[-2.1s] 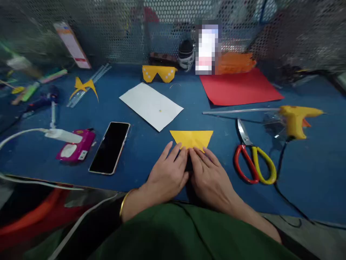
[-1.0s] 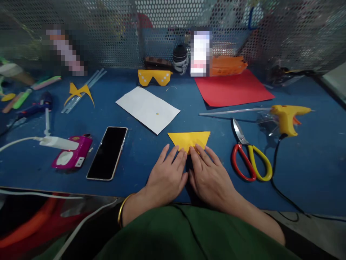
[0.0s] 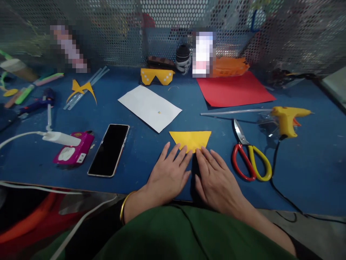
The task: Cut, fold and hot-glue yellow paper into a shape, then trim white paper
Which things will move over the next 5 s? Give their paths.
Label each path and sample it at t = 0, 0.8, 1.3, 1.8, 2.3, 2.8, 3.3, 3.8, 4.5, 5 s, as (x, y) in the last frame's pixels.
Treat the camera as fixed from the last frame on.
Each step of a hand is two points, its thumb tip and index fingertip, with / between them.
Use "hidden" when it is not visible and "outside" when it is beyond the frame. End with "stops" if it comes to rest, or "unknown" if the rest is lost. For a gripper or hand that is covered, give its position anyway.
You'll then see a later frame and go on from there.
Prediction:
folded yellow paper: (190, 141) (190, 142) (193, 138) (189, 105) (187, 100) (198, 106) (202, 110) (198, 106) (179, 94) (184, 97)
scissors with red and yellow handles: (248, 152) (248, 152) (248, 152) (245, 147) (246, 153) (227, 116) (230, 117) (233, 115) (215, 138) (212, 135)
left hand: (190, 170)/(193, 153) (185, 165)/(185, 152) (186, 141)/(184, 151) (192, 116)/(191, 117) (189, 109)/(188, 110) (198, 117)/(198, 117) (204, 122)/(203, 123) (199, 119)/(200, 120) (185, 107)/(185, 107) (189, 111)/(190, 110)
right hand: (196, 174)/(195, 154) (205, 161)/(197, 151) (207, 147)/(201, 144) (240, 153)/(249, 149) (240, 158)/(242, 144) (212, 113)/(217, 112) (212, 117)/(217, 115) (221, 112)/(220, 118) (202, 147)/(203, 133) (207, 143)/(200, 135)

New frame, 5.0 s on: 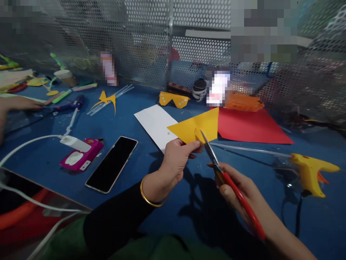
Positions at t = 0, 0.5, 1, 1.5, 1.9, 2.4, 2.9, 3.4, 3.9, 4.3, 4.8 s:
left hand: (200, 141)/(201, 140) (201, 141)/(201, 139) (202, 142)/(201, 142) (202, 143)/(202, 143) (201, 140)/(201, 142) (204, 142)/(204, 143) (202, 143)/(202, 147) (203, 143)/(202, 147) (196, 134)/(202, 143) (204, 144)/(202, 147) (204, 144)/(203, 148)

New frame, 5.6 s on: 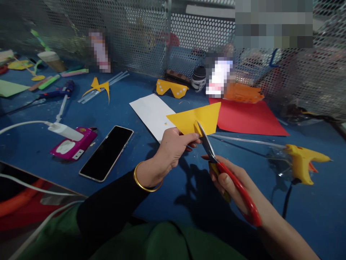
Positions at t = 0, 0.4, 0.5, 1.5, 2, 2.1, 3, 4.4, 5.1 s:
right hand: (217, 172)/(204, 161) (226, 176)/(203, 160) (226, 176)/(203, 160) (223, 173)/(203, 161) (226, 174)/(203, 160) (225, 174)/(203, 160) (218, 174)/(203, 163) (216, 179)/(204, 166) (215, 178)/(202, 166)

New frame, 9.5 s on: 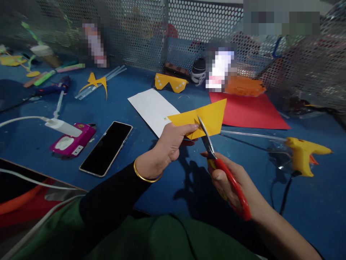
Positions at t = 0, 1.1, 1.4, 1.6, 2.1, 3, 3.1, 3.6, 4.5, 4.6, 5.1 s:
folded yellow paper: (200, 118) (185, 106) (199, 117) (207, 125) (221, 143) (219, 146) (219, 146) (219, 146) (209, 132) (210, 132) (206, 121)
scissors with red and yellow handles: (215, 160) (228, 160) (242, 166) (240, 167) (291, 197) (291, 197) (291, 197) (291, 197) (241, 167) (245, 168) (249, 201)
left hand: (201, 126)/(199, 125) (186, 110)/(184, 112) (200, 122)/(196, 121) (208, 130)/(203, 126) (219, 150)/(219, 145) (222, 153)/(222, 144) (222, 152)/(220, 145) (221, 150)/(218, 140) (212, 134)/(207, 128) (211, 134)/(207, 128) (207, 125)/(201, 122)
right hand: (212, 171)/(201, 159) (216, 163)/(221, 150) (240, 167)/(246, 158) (242, 168)/(245, 162) (223, 155)/(220, 159) (231, 153)/(224, 161) (232, 154)/(225, 161) (230, 153)/(222, 165) (242, 174)/(246, 160) (241, 175)/(246, 159) (232, 217)/(231, 177)

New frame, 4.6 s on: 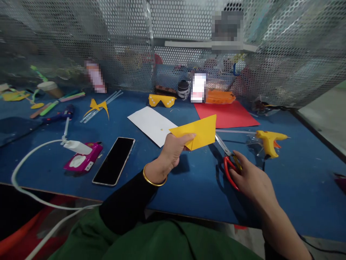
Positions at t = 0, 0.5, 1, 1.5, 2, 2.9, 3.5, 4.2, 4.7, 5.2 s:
folded yellow paper: (197, 134) (193, 127) (195, 129) (198, 131) (203, 136) (202, 138) (202, 139) (193, 130) (193, 141) (183, 162)
scissors with red and yellow handles: (230, 159) (228, 175) (223, 174) (221, 171) (217, 167) (214, 166) (214, 167) (217, 173) (229, 163) (234, 169)
left hand: (197, 135)/(194, 131) (193, 129)/(190, 127) (195, 132)/(192, 130) (197, 134)/(195, 133) (202, 140)/(199, 138) (200, 141)/(201, 138) (200, 141)/(201, 138) (192, 132)/(192, 133) (192, 141)/(190, 141) (187, 162)/(187, 164)
right hand: (230, 167)/(232, 153) (223, 194)/(220, 167) (216, 191)/(213, 167) (221, 183)/(211, 166) (212, 176)/(207, 163) (211, 175)/(204, 162) (212, 174)/(203, 162) (222, 187)/(207, 167) (229, 168)/(234, 158) (198, 173)/(192, 169)

